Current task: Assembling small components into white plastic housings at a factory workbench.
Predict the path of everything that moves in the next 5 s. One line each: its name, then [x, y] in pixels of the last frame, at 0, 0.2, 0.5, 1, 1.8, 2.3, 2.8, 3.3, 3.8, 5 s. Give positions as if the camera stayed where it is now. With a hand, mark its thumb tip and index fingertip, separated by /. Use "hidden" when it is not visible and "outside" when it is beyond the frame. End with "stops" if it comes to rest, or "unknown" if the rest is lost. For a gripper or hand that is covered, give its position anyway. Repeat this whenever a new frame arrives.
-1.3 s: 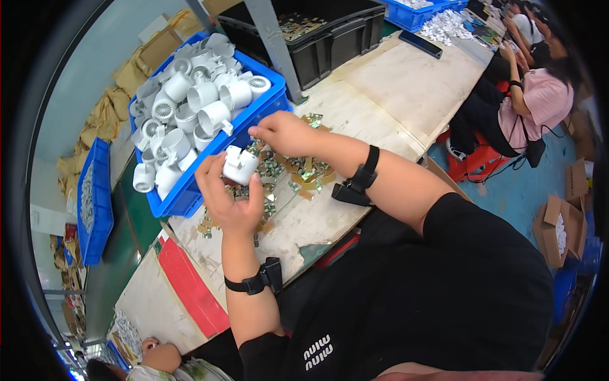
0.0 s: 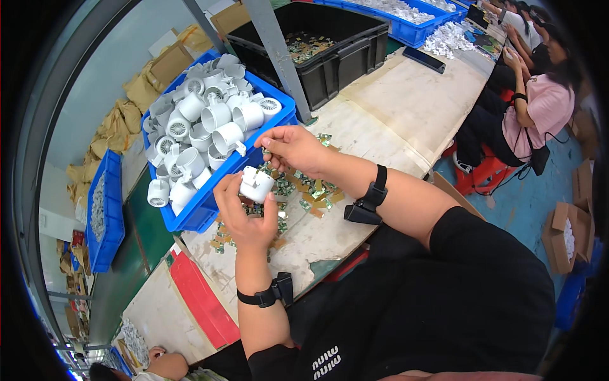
right hand: [261, 145]/[256, 146] [258, 151]/[253, 152] [257, 151]/[251, 156] [260, 151]/[253, 154] [253, 159]/[256, 163] [253, 164]/[255, 165] [253, 165]/[254, 165] [254, 167]/[257, 169] [251, 166]/[259, 174] [253, 167]/[261, 174]

